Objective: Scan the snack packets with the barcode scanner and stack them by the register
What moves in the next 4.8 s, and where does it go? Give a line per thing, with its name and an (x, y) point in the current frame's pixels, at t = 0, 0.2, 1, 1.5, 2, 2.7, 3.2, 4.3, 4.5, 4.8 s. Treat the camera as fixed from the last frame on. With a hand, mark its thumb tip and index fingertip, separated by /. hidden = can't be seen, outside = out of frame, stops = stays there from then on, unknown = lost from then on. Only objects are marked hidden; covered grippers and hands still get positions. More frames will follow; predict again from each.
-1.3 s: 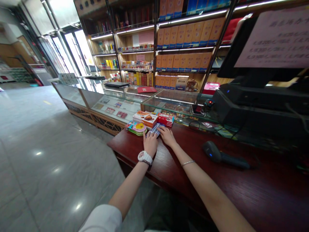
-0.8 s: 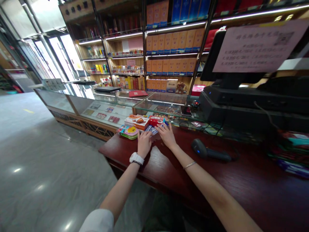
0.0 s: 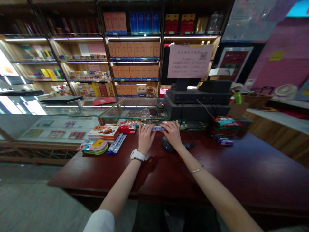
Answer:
long blue snack packet: (158, 128) (166, 127) (172, 128) (175, 130) (170, 129) (168, 131) (165, 130) (167, 130) (169, 131) (169, 127)
left hand: (154, 131)/(155, 126) (161, 130)/(163, 125) (162, 132)/(163, 127) (163, 133)/(164, 125) (161, 134)/(167, 125) (163, 134)/(165, 129) (165, 135)/(168, 132) (163, 132)/(164, 133) stops
right hand: (162, 129)/(160, 126) (170, 129)/(168, 125) (175, 131)/(180, 121) (173, 132)/(173, 125) (174, 131)/(172, 127) (172, 133)/(170, 128) (169, 134)/(169, 131) (168, 137)/(165, 138) (167, 138)/(165, 138) (168, 137)/(164, 135)

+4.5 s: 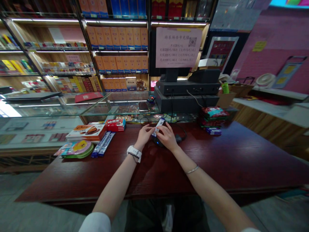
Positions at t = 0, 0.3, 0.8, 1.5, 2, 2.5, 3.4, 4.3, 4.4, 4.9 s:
long blue snack packet: (159, 126) (159, 122) (156, 128) (158, 128) (158, 128) (157, 126) (153, 125) stops
black handheld barcode scanner: (161, 140) (161, 140) (161, 140) (161, 140) (161, 140) (161, 140) (162, 140) (166, 132) (167, 131) (170, 130)
left hand: (154, 128)/(155, 130) (153, 129)/(154, 130) (154, 130)/(155, 126) (154, 132)/(158, 126) (154, 132)/(158, 129) (151, 131)/(155, 127) (147, 129)/(150, 127) (145, 129)/(149, 126) stops
right hand: (157, 133)/(155, 134) (158, 132)/(154, 130) (160, 130)/(158, 125) (160, 129)/(159, 125) (159, 130)/(158, 125) (164, 127)/(161, 121) (165, 146)/(161, 134) (169, 137)/(166, 128) (170, 136)/(167, 128) (172, 135)/(170, 128)

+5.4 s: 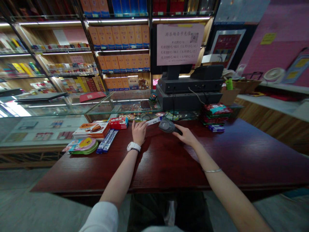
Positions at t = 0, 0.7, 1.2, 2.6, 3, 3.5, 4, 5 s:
long blue snack packet: (153, 121) (151, 119) (151, 120) (169, 123) (190, 129) (189, 129) (192, 129) (207, 133)
black handheld barcode scanner: (170, 127) (160, 132) (160, 134) (164, 134) stops
left hand: (146, 126)/(149, 124) (144, 124)/(146, 122) (145, 125)/(147, 122) (163, 130)/(168, 126) (184, 130)/(187, 129) (181, 130)/(184, 126) (185, 130)/(189, 126) (208, 145)/(209, 138)
right hand: (173, 132)/(171, 125) (165, 136)/(159, 127) (164, 139)/(158, 129) (176, 128)/(172, 125) (196, 131)/(192, 129) (191, 132)/(190, 126) (197, 135)/(194, 132) (210, 149)/(208, 140)

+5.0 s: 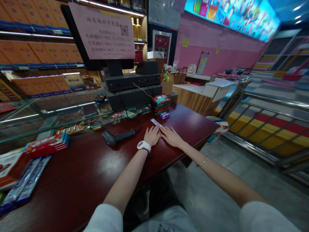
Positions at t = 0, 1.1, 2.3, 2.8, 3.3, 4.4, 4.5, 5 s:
long blue snack packet: (156, 123) (153, 114) (154, 117) stops
long blue snack packet: (29, 182) (29, 182) (29, 182) (29, 182) (29, 182) (25, 180) (23, 184) (23, 175)
left hand: (159, 133)/(159, 126) (154, 127)/(154, 122) (120, 139)/(116, 130) (58, 175)/(53, 165) (30, 193)/(18, 187) (12, 199)/(19, 192) (10, 199)/(19, 192) (19, 189)/(37, 179)
right hand: (161, 135)/(159, 129) (152, 123)/(154, 119) (127, 136)/(123, 125) (72, 167)/(59, 158) (43, 181)/(23, 181) (32, 180)/(23, 182) (32, 179)/(20, 181) (50, 166)/(28, 166)

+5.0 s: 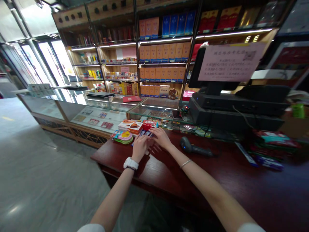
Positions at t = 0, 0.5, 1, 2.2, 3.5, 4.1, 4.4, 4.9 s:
long blue snack packet: (147, 134) (175, 134) (196, 133) (194, 137) (205, 136) (196, 140) stops
left hand: (146, 140)/(151, 140) (166, 134)/(170, 135) (187, 133)/(189, 131) (188, 138)/(189, 133) (188, 139)/(189, 130) (192, 143)/(194, 133) (192, 143)/(194, 137) (189, 140)/(190, 136)
right hand: (153, 137)/(148, 131) (180, 137)/(176, 131) (204, 137)/(202, 132) (201, 140)/(201, 136) (204, 140)/(206, 134) (199, 143)/(197, 138) (198, 143)/(195, 138) (200, 142)/(198, 137)

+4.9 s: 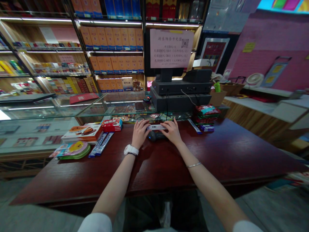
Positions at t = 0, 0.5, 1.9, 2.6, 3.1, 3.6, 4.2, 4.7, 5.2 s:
long blue snack packet: (156, 128) (156, 127) (156, 131) (155, 131) (154, 130) (155, 130) (155, 129) (148, 124) (144, 124)
left hand: (151, 130)/(151, 126) (150, 129)/(151, 125) (150, 125)/(153, 125) (153, 131)/(154, 131) (147, 129)/(149, 130) (153, 133)/(156, 128) (152, 132)/(154, 127) (144, 128)/(147, 123) (141, 127)/(143, 123)
right hand: (161, 129)/(159, 125) (160, 128)/(159, 125) (161, 130)/(159, 132) (159, 131)/(155, 128) (158, 132)/(157, 128) (158, 132)/(157, 128) (159, 130)/(158, 126) (160, 131)/(158, 122) (157, 140)/(155, 130)

